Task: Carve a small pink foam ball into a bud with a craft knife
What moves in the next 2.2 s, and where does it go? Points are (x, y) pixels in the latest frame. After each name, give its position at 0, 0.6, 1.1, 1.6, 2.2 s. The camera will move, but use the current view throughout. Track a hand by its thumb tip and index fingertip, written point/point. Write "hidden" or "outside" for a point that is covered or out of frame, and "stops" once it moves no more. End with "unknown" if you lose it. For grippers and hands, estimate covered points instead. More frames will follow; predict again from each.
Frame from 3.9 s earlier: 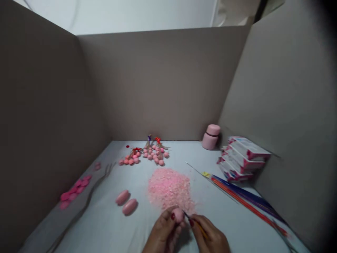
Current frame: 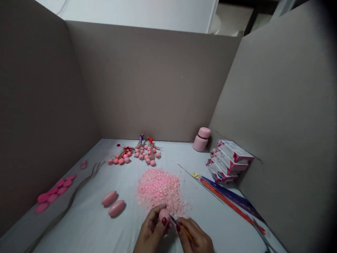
left hand: (165, 216)/(167, 208) (167, 219)/(167, 210) (167, 220)/(168, 212) (170, 226)/(170, 218) (161, 207)/(169, 221)
right hand: (179, 227)/(175, 223) (179, 229)/(175, 224) (179, 229)/(175, 224) (180, 228)/(175, 224) (183, 221)/(178, 218)

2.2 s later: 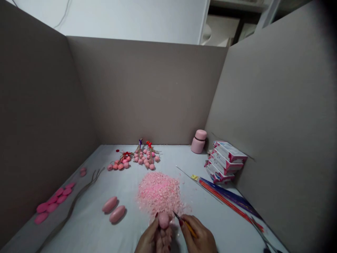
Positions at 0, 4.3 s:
small pink foam ball: (164, 220) (142, 197)
yellow craft knife: (190, 229) (143, 205)
left hand: (162, 210)/(169, 224) (142, 204)/(143, 197)
right hand: (183, 222)/(179, 220) (172, 184)/(177, 175)

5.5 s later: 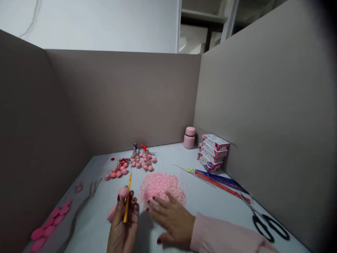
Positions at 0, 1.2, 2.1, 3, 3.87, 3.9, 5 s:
small pink foam ball: (123, 193) (161, 203) (169, 210) (176, 218) (175, 217) (175, 217) (178, 222)
yellow craft knife: (128, 197) (190, 194) (193, 212) (197, 216) (198, 217) (198, 217) (202, 212)
left hand: (124, 199)/(127, 192) (163, 204)/(161, 198) (170, 210)/(168, 205) (180, 218)/(179, 218) (180, 218)/(179, 213) (180, 218)/(180, 216) (181, 219)/(176, 224)
right hand: (154, 242)/(145, 216) (185, 189)/(180, 190) (186, 210)/(178, 206) (187, 214)/(180, 214) (186, 217)/(181, 218) (186, 218)/(181, 218) (188, 208)/(184, 211)

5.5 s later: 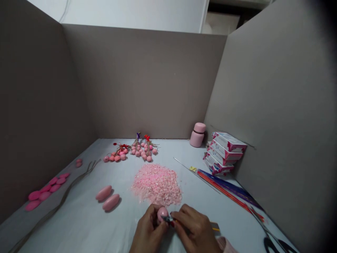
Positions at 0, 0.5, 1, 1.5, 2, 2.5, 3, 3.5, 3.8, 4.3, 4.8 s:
yellow craft knife: (190, 224) (190, 224) (192, 223) (190, 222) (191, 223) (190, 223) (191, 223) (196, 218) (190, 223) (192, 224) (195, 219)
right hand: (176, 221)/(171, 222) (175, 222)/(172, 224) (178, 215)/(173, 217) (175, 220)/(171, 222) (177, 216)/(172, 218) (176, 219)/(170, 222) (175, 217)/(170, 220) (180, 209)/(176, 211) (176, 220)/(170, 222) (176, 219)/(171, 222) (180, 211)/(176, 215)

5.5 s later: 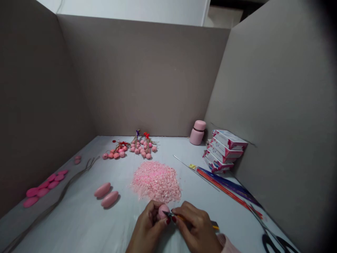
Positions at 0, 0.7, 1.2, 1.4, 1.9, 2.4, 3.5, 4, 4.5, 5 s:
small pink foam ball: (164, 212) (163, 211) (164, 211) (163, 210) (164, 209) (166, 210) (168, 218) (168, 216) (164, 210) (164, 209)
yellow craft knife: (191, 220) (193, 217) (192, 220) (193, 221) (195, 214) (200, 210) (201, 206) (202, 209) (192, 218) (192, 220)
left hand: (170, 216)/(167, 215) (168, 217)/(164, 213) (169, 217)/(166, 215) (169, 218)/(166, 214) (169, 214)/(163, 213) (174, 218)/(167, 214) (176, 228)/(169, 222) (174, 223)/(168, 213) (168, 214)/(169, 206) (169, 213)/(169, 210)
right hand: (176, 217)/(171, 218) (179, 210)/(174, 211) (177, 217)/(171, 218) (178, 212)/(173, 214) (180, 203)/(177, 207) (183, 198)/(181, 202) (187, 194)/(184, 197) (187, 195)/(183, 199) (178, 211)/(173, 213) (177, 215)/(172, 217)

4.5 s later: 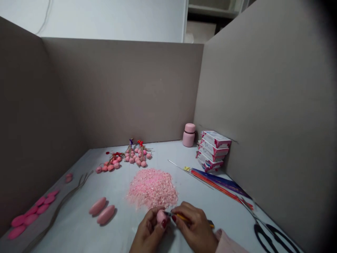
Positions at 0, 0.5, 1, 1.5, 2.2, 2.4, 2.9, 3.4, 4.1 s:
small pink foam ball: (161, 216) (161, 216) (161, 219) (161, 220) (160, 219) (159, 222) (161, 221) (163, 224) (161, 219)
yellow craft knife: (189, 220) (189, 222) (188, 226) (189, 224) (189, 226) (196, 215) (188, 227) (195, 218) (189, 225)
left hand: (165, 220)/(166, 212) (166, 219)/(167, 216) (167, 222)/(163, 226) (166, 218)/(162, 226) (167, 216)/(159, 226) (167, 218)/(158, 227) (167, 217)/(161, 228) (168, 221)/(162, 229) (170, 222)/(163, 226)
right hand: (175, 215)/(171, 219) (175, 220)/(171, 223) (174, 226)/(169, 227) (175, 221)/(170, 222) (176, 223)/(170, 223) (180, 210)/(176, 213) (174, 226)/(171, 229) (178, 213)/(175, 217) (175, 220)/(172, 223)

